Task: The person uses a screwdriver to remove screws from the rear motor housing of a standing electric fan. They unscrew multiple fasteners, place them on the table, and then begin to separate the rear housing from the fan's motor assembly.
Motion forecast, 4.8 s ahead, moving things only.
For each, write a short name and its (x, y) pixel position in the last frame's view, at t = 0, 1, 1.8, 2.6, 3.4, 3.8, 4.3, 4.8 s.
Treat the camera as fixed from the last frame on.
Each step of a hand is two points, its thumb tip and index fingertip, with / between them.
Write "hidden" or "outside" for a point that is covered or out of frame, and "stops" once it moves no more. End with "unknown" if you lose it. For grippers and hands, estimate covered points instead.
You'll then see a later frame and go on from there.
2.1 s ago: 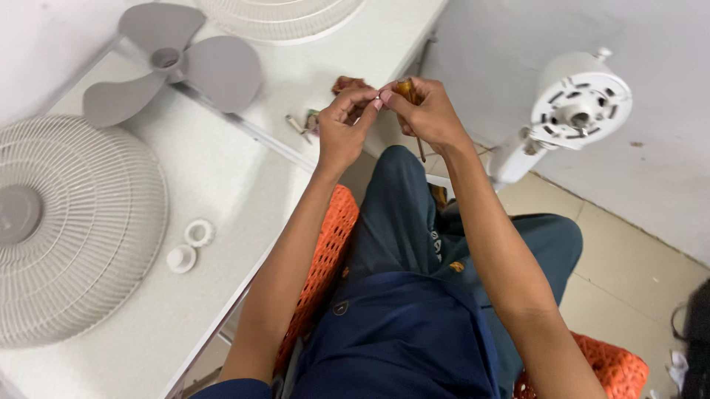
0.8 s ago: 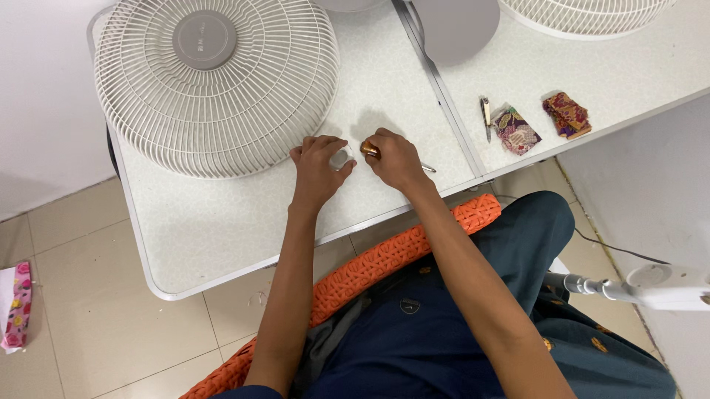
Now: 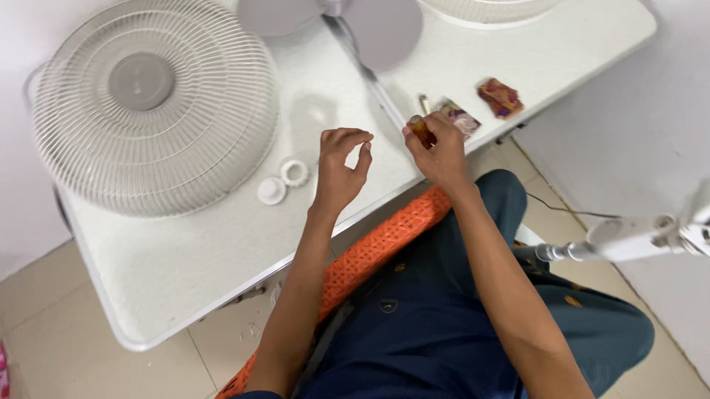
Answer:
amber-handled screwdriver: (423, 133) outside outside outside outside outside outside outside
left hand: (367, 146)/(371, 138) outside outside outside outside outside outside outside
right hand: (407, 131)/(414, 132) outside outside outside outside outside outside outside

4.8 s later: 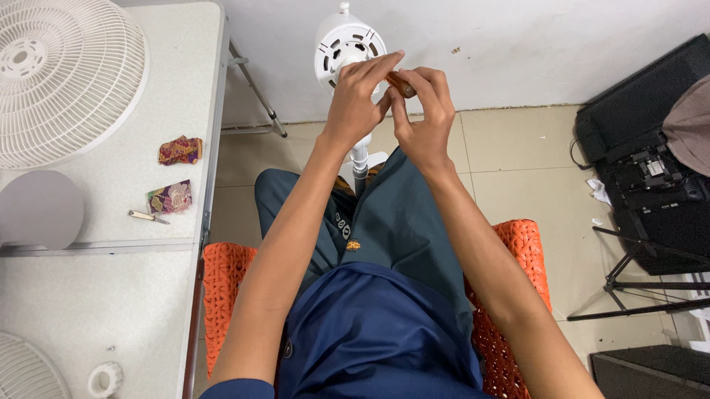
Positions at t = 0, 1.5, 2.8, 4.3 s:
left hand: (391, 92)/(397, 60) (388, 95)/(395, 76) (391, 97)/(395, 67) (393, 89)/(392, 72)

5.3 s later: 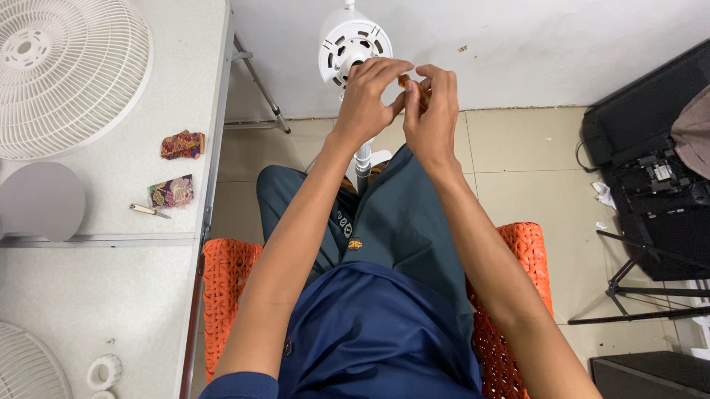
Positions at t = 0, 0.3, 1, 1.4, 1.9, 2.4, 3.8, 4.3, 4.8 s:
amber-handled screwdriver: (407, 84) (412, 93) (404, 90) (404, 93) (411, 92) (422, 89) (70, 301) (57, 349) (59, 357)
small silver screw: hidden hidden hidden hidden hidden hidden (92, 292) (92, 324) (93, 350)
left hand: (408, 91)/(407, 72) (400, 90)/(400, 80) (376, 89)/(387, 65) (374, 67)/(382, 64) (374, 69)/(376, 73) (377, 63)/(380, 55) (77, 314)/(61, 305) (72, 377)/(46, 374) (76, 373)/(60, 366)
right hand: (411, 82)/(419, 69) (405, 88)/(421, 70) (399, 95)/(413, 79) (402, 96)/(411, 85) (407, 91)/(417, 85) (426, 88)/(432, 86) (58, 320)/(72, 314) (62, 359)/(77, 349) (72, 358)/(78, 352)

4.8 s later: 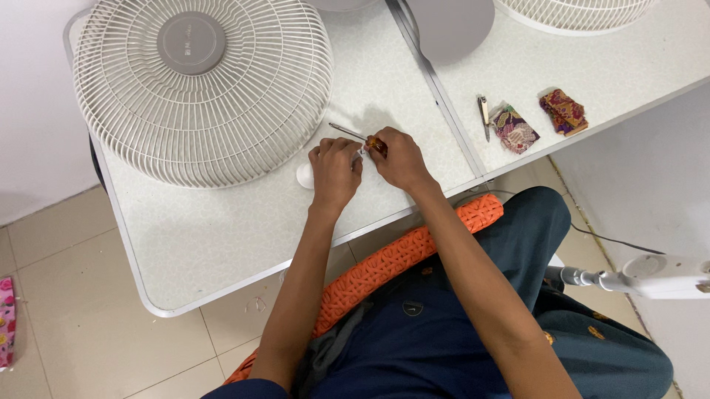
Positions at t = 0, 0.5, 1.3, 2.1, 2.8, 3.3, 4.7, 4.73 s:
amber-handled screwdriver: (367, 142) (370, 141) (483, 124) outside outside outside outside outside
small silver screw: (359, 153) (361, 152) (377, 149) stops
left hand: (358, 161)/(360, 147) (360, 162)/(363, 146) (443, 159)/(447, 150) outside outside outside outside outside
right hand: (371, 152)/(376, 153) (372, 153)/(376, 152) (474, 143)/(478, 119) outside outside outside outside outside

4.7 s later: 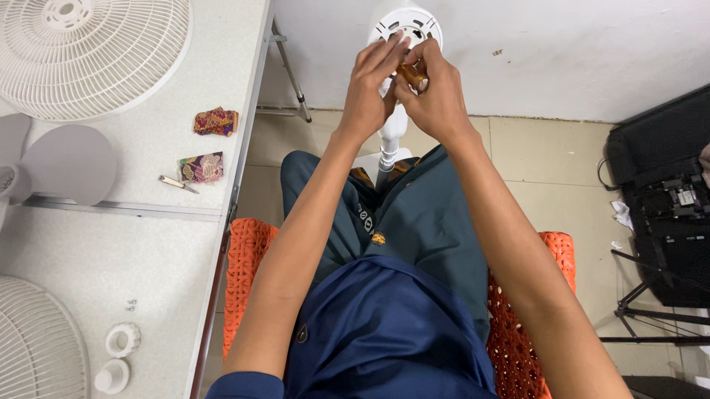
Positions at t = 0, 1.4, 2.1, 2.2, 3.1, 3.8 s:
amber-handled screwdriver: (408, 73) (397, 85) (392, 80) (393, 89) stops
left hand: (394, 82)/(403, 46) (397, 90)/(401, 63) (389, 93)/(391, 59) (393, 93)/(396, 63) stops
right hand: (401, 79)/(411, 61) (396, 94)/(394, 78) (391, 92)/(393, 70) (398, 100)/(389, 78) (387, 92)/(401, 78) (387, 101)/(404, 80)

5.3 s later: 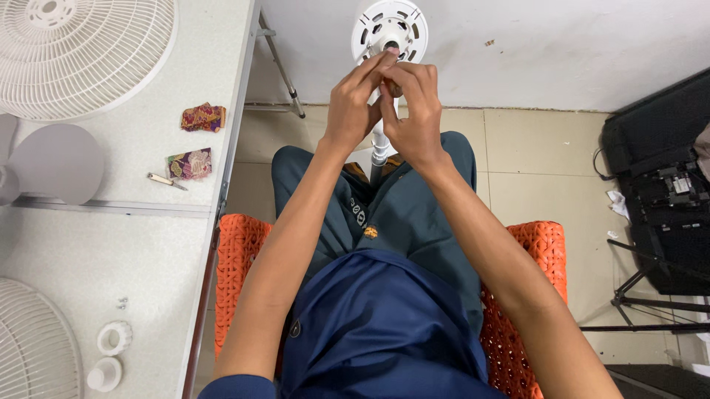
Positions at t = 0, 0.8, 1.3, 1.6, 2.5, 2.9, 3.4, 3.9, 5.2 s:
amber-handled screwdriver: (388, 84) (386, 87) (384, 85) (386, 88) (385, 90) (389, 96) (386, 97) (387, 104) (384, 105)
left hand: (386, 87)/(391, 57) (379, 96)/(385, 59) (379, 91)/(386, 60) (385, 93)/(393, 60) (386, 107)/(382, 78) (384, 107)/(388, 76) (385, 99)/(388, 70) (384, 105)/(387, 74) (380, 104)/(386, 74)
right hand: (384, 86)/(386, 69) (379, 96)/(383, 78) (379, 98)/(386, 74) (387, 96)/(387, 81) (382, 115)/(386, 95) (383, 112)/(388, 95) (389, 110)/(377, 95) (380, 114)/(387, 97) (377, 111)/(379, 93)

